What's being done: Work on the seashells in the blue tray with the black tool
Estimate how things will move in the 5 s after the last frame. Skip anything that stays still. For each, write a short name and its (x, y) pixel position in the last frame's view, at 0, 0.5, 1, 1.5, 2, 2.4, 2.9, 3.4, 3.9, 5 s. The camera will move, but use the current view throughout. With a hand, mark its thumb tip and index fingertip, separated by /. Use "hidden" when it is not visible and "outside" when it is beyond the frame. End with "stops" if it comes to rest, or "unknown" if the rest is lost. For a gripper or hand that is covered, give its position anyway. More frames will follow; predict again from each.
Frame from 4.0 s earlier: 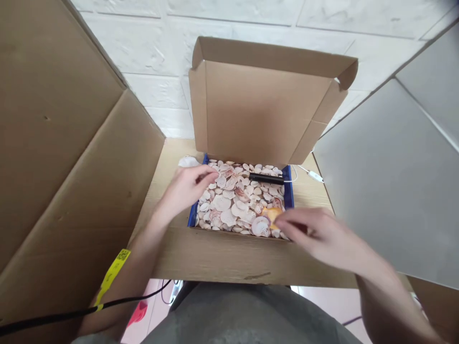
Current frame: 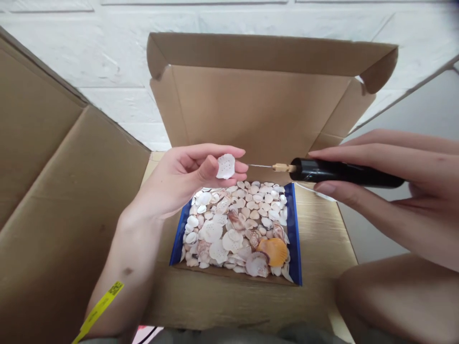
black mini rotary drill: (337, 172) (318, 172) (275, 188) (273, 201) (262, 208) (266, 209) (264, 210) (264, 210) (262, 211) (258, 213)
small white seashell: (226, 166) (226, 170) (218, 192) (217, 198) (224, 205) (231, 216) (231, 215) (230, 216) (230, 220) (232, 217)
left hand: (229, 156)/(241, 155) (228, 161)/(241, 158) (219, 192)/(230, 182) (216, 200)/(225, 190) (224, 206)/(232, 196) (233, 219)/(238, 205) (234, 222)/(234, 205) (234, 221)/(236, 205) (235, 226)/(239, 211) (236, 225)/(238, 206)
right hand: (325, 185)/(312, 164) (312, 181)/(291, 160) (271, 197)/(262, 175) (271, 211)/(269, 195) (263, 218)/(259, 201) (276, 214)/(261, 204) (263, 217)/(260, 200) (263, 216)/(259, 200) (271, 214)/(259, 204) (257, 220)/(256, 204)

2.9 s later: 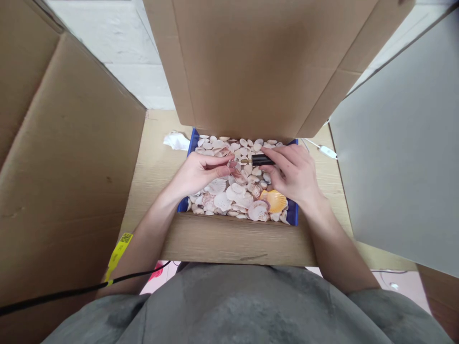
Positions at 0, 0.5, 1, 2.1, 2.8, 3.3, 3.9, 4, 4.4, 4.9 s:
small white seashell: (232, 165) (232, 166) (231, 169) (234, 167) (233, 163) (230, 159) (224, 153) (224, 154) (225, 153) (227, 157)
left hand: (236, 169)/(236, 157) (236, 169)/(237, 157) (236, 172)/(240, 161) (237, 174)/(240, 157) (237, 167)/(239, 153) (234, 164)/(236, 153) (227, 157)/(229, 146) (228, 158)/(230, 147) (228, 158)/(232, 146) (229, 161)/(232, 150)
right hand: (263, 168)/(262, 152) (264, 168)/(261, 151) (272, 164)/(261, 152) (258, 170)/(257, 154) (256, 171)/(258, 155) (258, 170)/(260, 153) (260, 168)/(263, 151) (260, 167)/(263, 151) (261, 167)/(262, 150) (265, 165)/(266, 147)

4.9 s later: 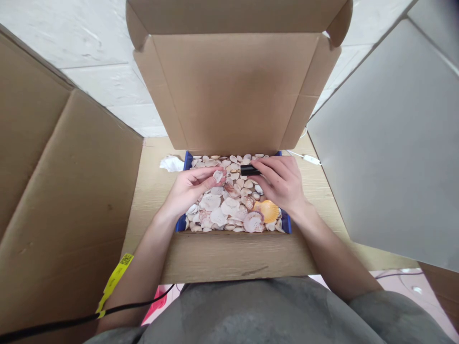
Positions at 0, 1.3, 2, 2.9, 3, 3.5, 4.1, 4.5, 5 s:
black mini rotary drill: (253, 170) (249, 178) (247, 180) (247, 177) (247, 179) (245, 181) (249, 175) (253, 170) (252, 171)
small white seashell: (218, 176) (222, 184) (225, 185) (226, 180) (226, 180) (224, 181) (219, 180) (213, 173) (216, 176)
left hand: (220, 179)/(223, 169) (225, 189)/(227, 176) (228, 190)/(229, 175) (226, 186)/(228, 173) (225, 184)/(227, 175) (225, 187)/(229, 176) (221, 180)/(223, 172) (215, 174)/(218, 164) (216, 177)/(221, 165)
right hand: (254, 179)/(251, 163) (246, 186)/(248, 172) (244, 188)/(246, 174) (246, 187)/(247, 172) (245, 189)/(246, 173) (244, 190)/(244, 175) (248, 185)/(247, 168) (251, 181)/(251, 164) (250, 181)/(251, 165)

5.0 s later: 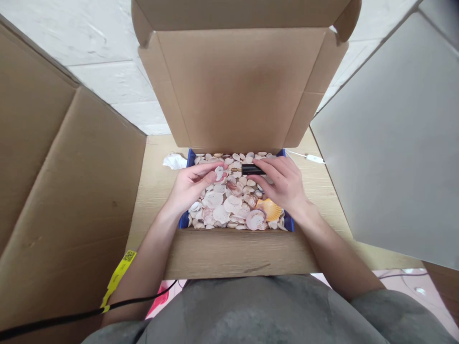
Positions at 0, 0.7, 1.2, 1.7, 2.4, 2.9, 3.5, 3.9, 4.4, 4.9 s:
black mini rotary drill: (255, 169) (255, 168) (256, 167) (255, 169) (256, 172) (255, 175) (249, 177) stops
small white seashell: (219, 173) (222, 176) (219, 172) (221, 174) (226, 182) (226, 185) (228, 183) (228, 183) (227, 178) (226, 178)
left hand: (219, 175)/(224, 163) (225, 178)/(228, 167) (219, 173)/(224, 163) (221, 175)/(226, 164) (228, 185)/(230, 173) (228, 186)/(231, 176) (231, 188)/(233, 176) (231, 190)/(232, 176) (228, 183)/(231, 169) (229, 183)/(232, 171)
right hand: (252, 178)/(253, 162) (255, 175)/(255, 161) (255, 175)/(255, 160) (254, 176)/(253, 162) (256, 177)/(254, 164) (258, 179)/(252, 169) (250, 185)/(247, 170) stops

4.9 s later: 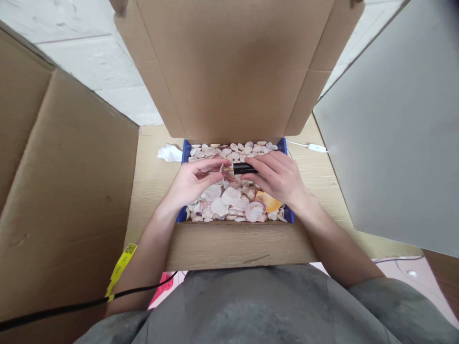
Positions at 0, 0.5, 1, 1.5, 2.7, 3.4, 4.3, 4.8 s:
black mini rotary drill: (246, 168) (250, 163) (253, 161) (253, 160) (254, 163) (253, 164) (249, 167) (246, 169)
small white seashell: (222, 169) (212, 162) (215, 165) (217, 168) (219, 170) (220, 172) (223, 176) (224, 174)
left hand: (226, 175)/(229, 162) (216, 166)/(219, 154) (219, 169)/(222, 157) (221, 173)/(224, 161) (225, 175)/(227, 165) (225, 176)/(228, 166) (227, 181)/(230, 168) (229, 182)/(231, 167)
right hand: (245, 178)/(247, 163) (247, 174)/(250, 158) (251, 170)/(251, 153) (255, 168)/(253, 152) (251, 172)/(250, 155) (256, 167)/(253, 161) (256, 170)/(247, 159) (247, 178)/(244, 162)

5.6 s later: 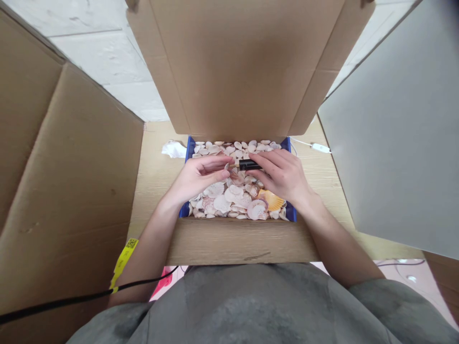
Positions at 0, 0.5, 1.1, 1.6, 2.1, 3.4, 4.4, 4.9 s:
small white seashell: (228, 168) (226, 167) (220, 160) stops
left hand: (231, 173)/(233, 159) (230, 172)/(233, 158) (227, 164)/(227, 153) (225, 164)/(226, 152) (225, 164)/(227, 153) (226, 164)/(227, 153) (221, 161)/(225, 150) (220, 162)/(225, 151)

